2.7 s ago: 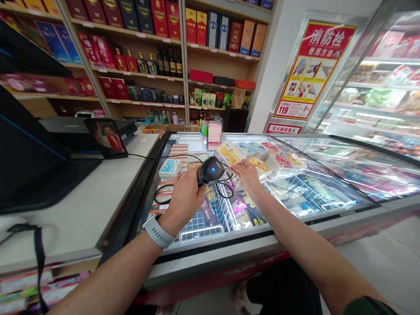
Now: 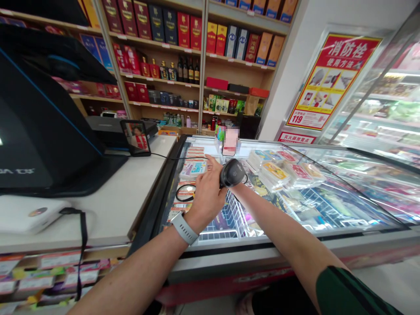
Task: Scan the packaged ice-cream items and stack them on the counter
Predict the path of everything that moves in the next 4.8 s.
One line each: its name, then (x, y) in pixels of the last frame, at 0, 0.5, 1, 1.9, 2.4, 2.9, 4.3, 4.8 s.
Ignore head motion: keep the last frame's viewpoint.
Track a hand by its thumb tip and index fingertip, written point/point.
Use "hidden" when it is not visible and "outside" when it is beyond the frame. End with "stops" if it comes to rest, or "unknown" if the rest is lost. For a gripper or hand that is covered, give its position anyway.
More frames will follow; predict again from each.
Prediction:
blue-label ice-cream box: (196, 168) hidden hidden (251, 163) (250, 164) (277, 158) (279, 167) (279, 167)
right hand: (205, 159)/(205, 155) (244, 167)/(241, 160) (233, 175)/(236, 167) (252, 161)/(255, 152) (252, 161)/(254, 153) (284, 153)/(285, 144) unknown

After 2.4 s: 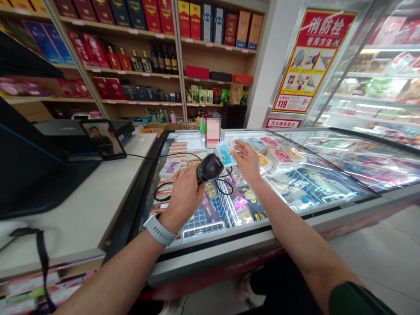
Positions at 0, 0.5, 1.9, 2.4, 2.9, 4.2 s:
blue-label ice-cream box: (226, 154) (252, 145) (255, 154) stops
purple-label ice-cream box: (171, 167) (171, 167) (171, 167) hidden hidden (223, 150)
right hand: (231, 151)/(234, 142) (262, 139)/(262, 129) unknown

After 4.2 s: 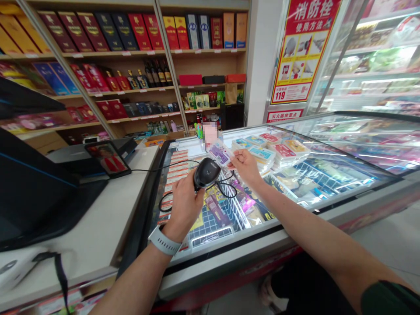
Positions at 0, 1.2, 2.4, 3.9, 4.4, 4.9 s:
black handheld barcode scanner: (206, 173) (208, 173) (212, 170) (256, 164) (285, 152) (274, 158)
purple-label ice-cream box: (220, 154) (248, 136) (259, 150) (259, 150) (259, 150) hidden
left hand: (201, 188)/(199, 169) (201, 188)/(199, 171) (207, 185)/(206, 169) (238, 262)/(233, 249) (240, 167)/(241, 148) (248, 155)/(251, 152)
right hand: (229, 156)/(235, 156) (256, 143)/(256, 139) (205, 195)/(202, 178) (271, 168)/(252, 173) (293, 158)/(273, 158) (283, 162)/(264, 163)

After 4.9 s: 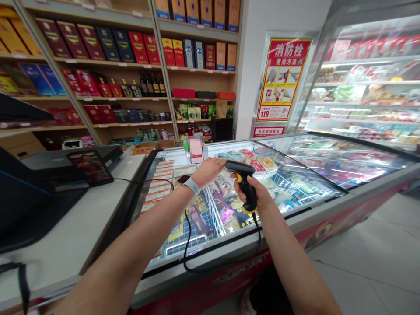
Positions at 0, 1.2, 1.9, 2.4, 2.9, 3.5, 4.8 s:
black handheld barcode scanner: (242, 173) (200, 195) (202, 192) (202, 191) (203, 188) stops
left hand: (224, 170)/(227, 166) (174, 192)/(173, 184) (171, 189)/(171, 178) (170, 188)/(170, 177) unknown
right hand: (248, 177)/(235, 178) (211, 205)/(209, 202) (211, 203)/(209, 198) (212, 202)/(210, 197) (212, 199)/(211, 194) stops

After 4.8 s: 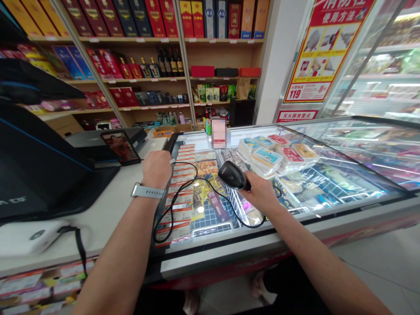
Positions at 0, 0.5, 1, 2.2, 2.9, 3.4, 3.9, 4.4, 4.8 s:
black handheld barcode scanner: (233, 176) (232, 176) (232, 185) (232, 176) (232, 176) (231, 177) (230, 176) (230, 177) (231, 184)
blue-label ice-cream box: (266, 157) (266, 157) (266, 157) (202, 161) (199, 162) (169, 170) (171, 167) stops
left hand: (167, 165)/(170, 164) (180, 168)/(180, 168) (260, 162)/(271, 145) (205, 169)/(193, 159) (204, 170)/(190, 160) (180, 171)/(161, 174) (183, 168)/(163, 168) (210, 152)/(206, 142) (256, 167)/(268, 150)

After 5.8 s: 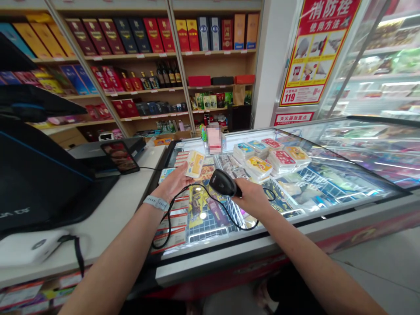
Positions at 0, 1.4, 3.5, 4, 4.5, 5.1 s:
yellow-label ice-cream box: (195, 164) (166, 168) (169, 174) stops
blue-label ice-cream box: (244, 148) (244, 148) (229, 152) (206, 158) (203, 157) (201, 157)
left hand: (188, 161)/(197, 163) (171, 169)/(160, 166) (223, 153)/(224, 152) (201, 166)/(197, 164) unknown

